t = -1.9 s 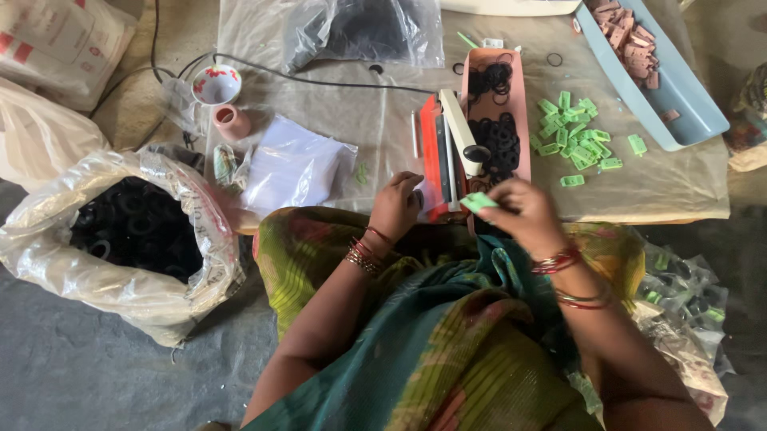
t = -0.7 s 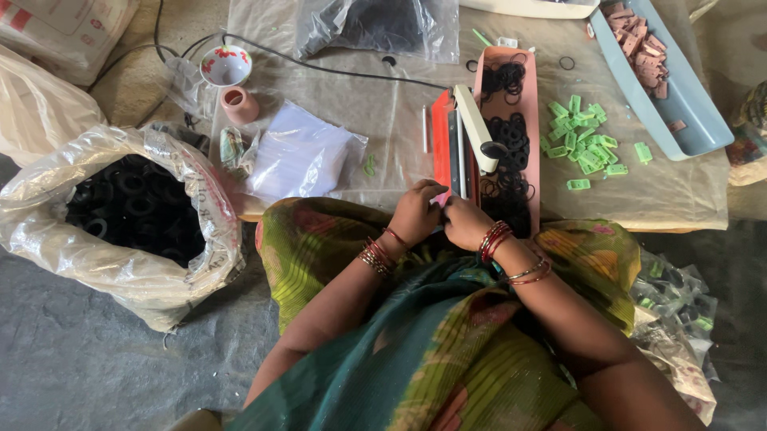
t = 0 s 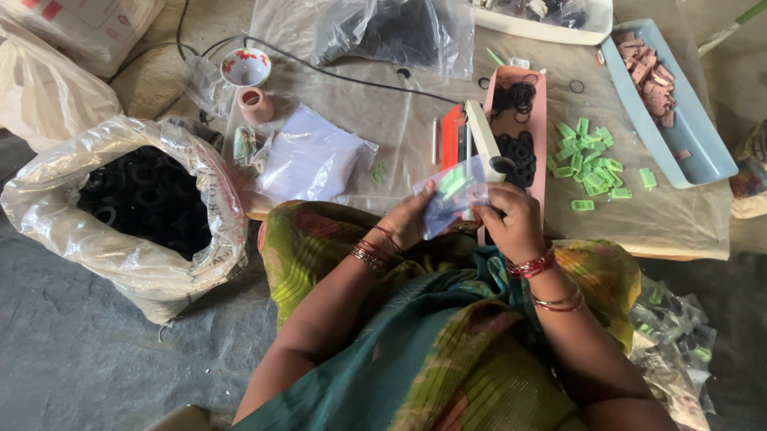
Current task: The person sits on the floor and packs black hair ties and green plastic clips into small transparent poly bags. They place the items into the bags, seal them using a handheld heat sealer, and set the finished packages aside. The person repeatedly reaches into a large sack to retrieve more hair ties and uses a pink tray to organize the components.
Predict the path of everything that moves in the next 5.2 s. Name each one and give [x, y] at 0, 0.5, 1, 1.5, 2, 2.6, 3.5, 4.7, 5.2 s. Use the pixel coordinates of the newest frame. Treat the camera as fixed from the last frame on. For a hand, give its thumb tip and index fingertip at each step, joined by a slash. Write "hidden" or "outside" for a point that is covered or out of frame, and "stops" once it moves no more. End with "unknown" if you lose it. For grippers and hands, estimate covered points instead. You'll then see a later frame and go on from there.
small clear poly bag with black ring: [453, 195] [453, 202] [456, 209] stops
small bunch of green plastic clips: [453, 182] [456, 195] [458, 209] [455, 214] [455, 212] [459, 224] [456, 227] [463, 225] [462, 224]
left hand: [427, 186]/[450, 188] [441, 208]/[456, 190] [442, 210]/[453, 195] [443, 211]/[453, 197] [444, 212]/[454, 195] [443, 207]/[453, 197] [444, 213]/[452, 199] stops
right hand: [480, 205]/[476, 192] [473, 222]/[480, 191] [463, 235]/[464, 211] [463, 243]/[460, 220] [459, 246]/[456, 219] [474, 249]/[477, 229] [494, 222]/[467, 215] [495, 209]/[491, 200] [489, 232]/[485, 213]

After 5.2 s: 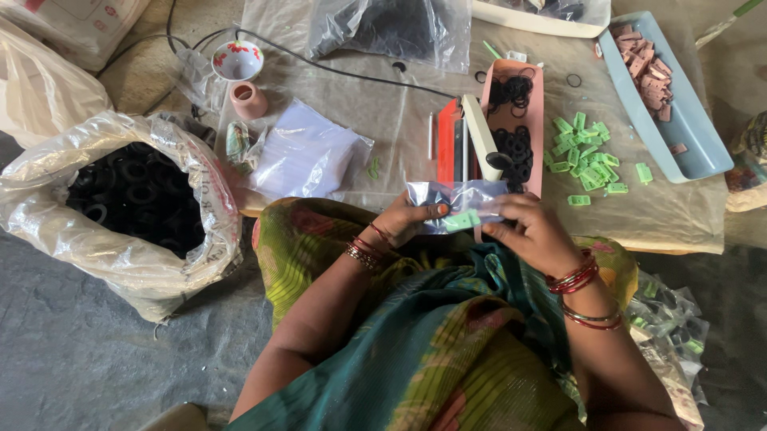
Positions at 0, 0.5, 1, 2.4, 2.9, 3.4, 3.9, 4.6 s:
right hand: [488, 229]/[485, 210] [470, 250]/[464, 235] [489, 235]/[480, 229] [464, 234]/[458, 216] [470, 231]/[462, 217] [465, 234]/[460, 217] [463, 235]/[462, 210] [472, 219]/[465, 205]

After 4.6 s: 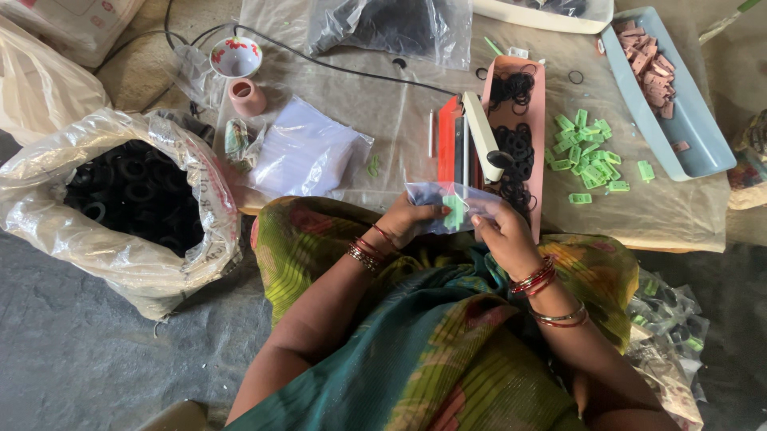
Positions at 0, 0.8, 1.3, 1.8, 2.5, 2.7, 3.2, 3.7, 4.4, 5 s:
right hand: [473, 218]/[466, 204] [468, 224]/[459, 214] [466, 222]/[460, 213] [497, 214]/[491, 201] [463, 228]/[461, 213] [467, 228]/[460, 207] [468, 222]/[463, 203] [472, 221]/[464, 203] [462, 225]/[462, 209] [470, 228]/[459, 211]

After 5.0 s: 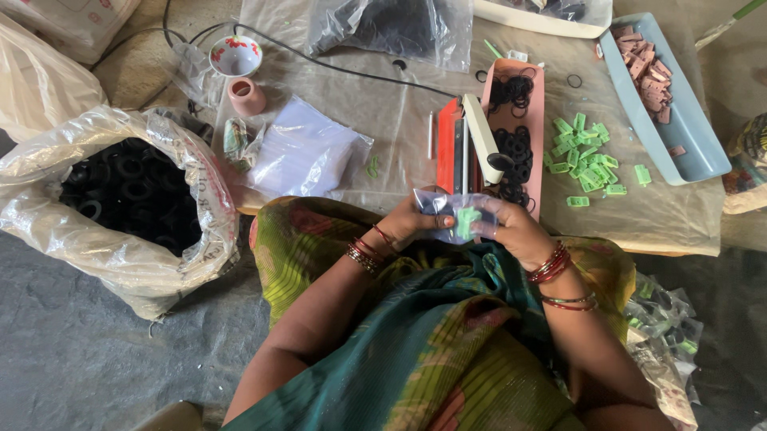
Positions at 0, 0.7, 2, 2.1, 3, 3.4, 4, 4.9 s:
small clear poly bag with black ring: [457, 217] [458, 213] [454, 217] [453, 216] [451, 195] [443, 189] [440, 192] [431, 184]
small bunch of green plastic clips: [466, 221] [458, 218] [448, 219] [449, 219] [448, 195] [444, 190] [442, 194] [438, 187]
red heat sealer with cream lever: [466, 151] [466, 151] [466, 151] [466, 151] [466, 151] [466, 151] [466, 151] [448, 154]
left hand: [450, 222]/[450, 205] [448, 218]/[457, 199] [447, 217]/[454, 199] [448, 216]/[453, 203] [438, 194]/[433, 186] [433, 189]/[423, 184] stops
right hand: [472, 226]/[461, 209] [472, 220]/[472, 210] [495, 201]/[482, 218] [493, 202]/[477, 211] [480, 195]/[472, 194] [469, 193]/[468, 184] [473, 191]/[476, 188] [463, 163]/[472, 150]

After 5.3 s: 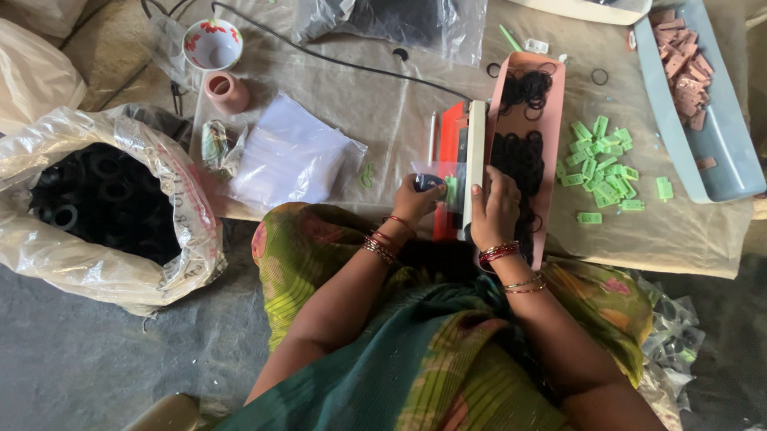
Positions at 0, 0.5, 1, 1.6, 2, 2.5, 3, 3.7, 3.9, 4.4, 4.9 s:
small clear poly bag with black ring: [441, 186] [441, 186] [441, 185] [443, 184] [451, 207] [476, 251] [497, 253] [735, 384] hidden hidden hidden
small bunch of green plastic clips: [451, 188] [451, 189] [450, 189] [453, 186] [456, 207] [477, 254] [492, 251] [733, 382] hidden hidden hidden
left hand: [443, 187]/[430, 178] [431, 181]/[415, 176] [432, 184]/[415, 180] [438, 186]/[419, 180] [438, 207]/[435, 201] [452, 250]/[459, 233] [467, 253]/[468, 232] [436, 220]/[430, 208] [414, 212]/[402, 197] [356, 197]/[347, 175] [368, 187]/[373, 181]
right hand: [474, 186]/[487, 168] [480, 187]/[498, 166] [484, 188]/[500, 168] [483, 189]/[503, 168] [500, 162]/[520, 143] [532, 229]/[504, 225] [534, 260]/[533, 255] outside [727, 293]/[722, 288] [480, 272]/[479, 261] [454, 259]/[452, 248]

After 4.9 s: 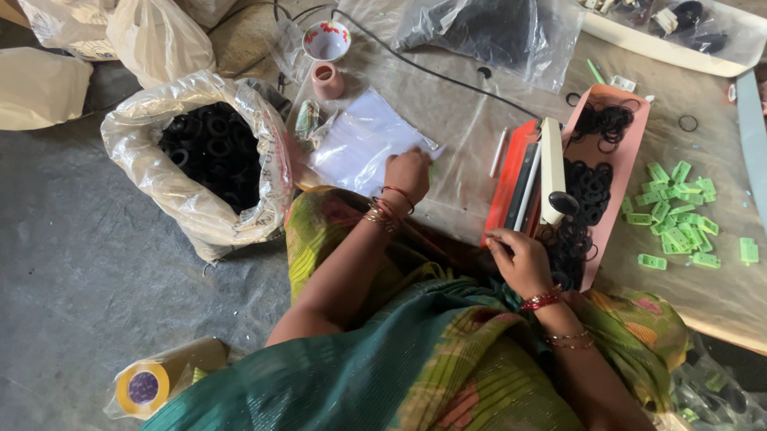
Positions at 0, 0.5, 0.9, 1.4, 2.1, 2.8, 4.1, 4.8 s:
small empty clear poly bag: hidden [477, 156] [466, 174] stops
left hand: [423, 170]/[429, 166] [450, 179]/[443, 159] [454, 206]/[447, 186] [252, 159]/[245, 155] [269, 215]/[223, 206] [258, 211]/[244, 205] [262, 203]/[247, 206] [340, 104]/[337, 86]
right hand: [489, 240]/[489, 231] [477, 249]/[479, 238] [478, 253]/[483, 242] [490, 248]/[491, 241] [500, 253]/[497, 246] [498, 264]/[495, 259] [493, 262]/[492, 254] [469, 261]/[469, 250]

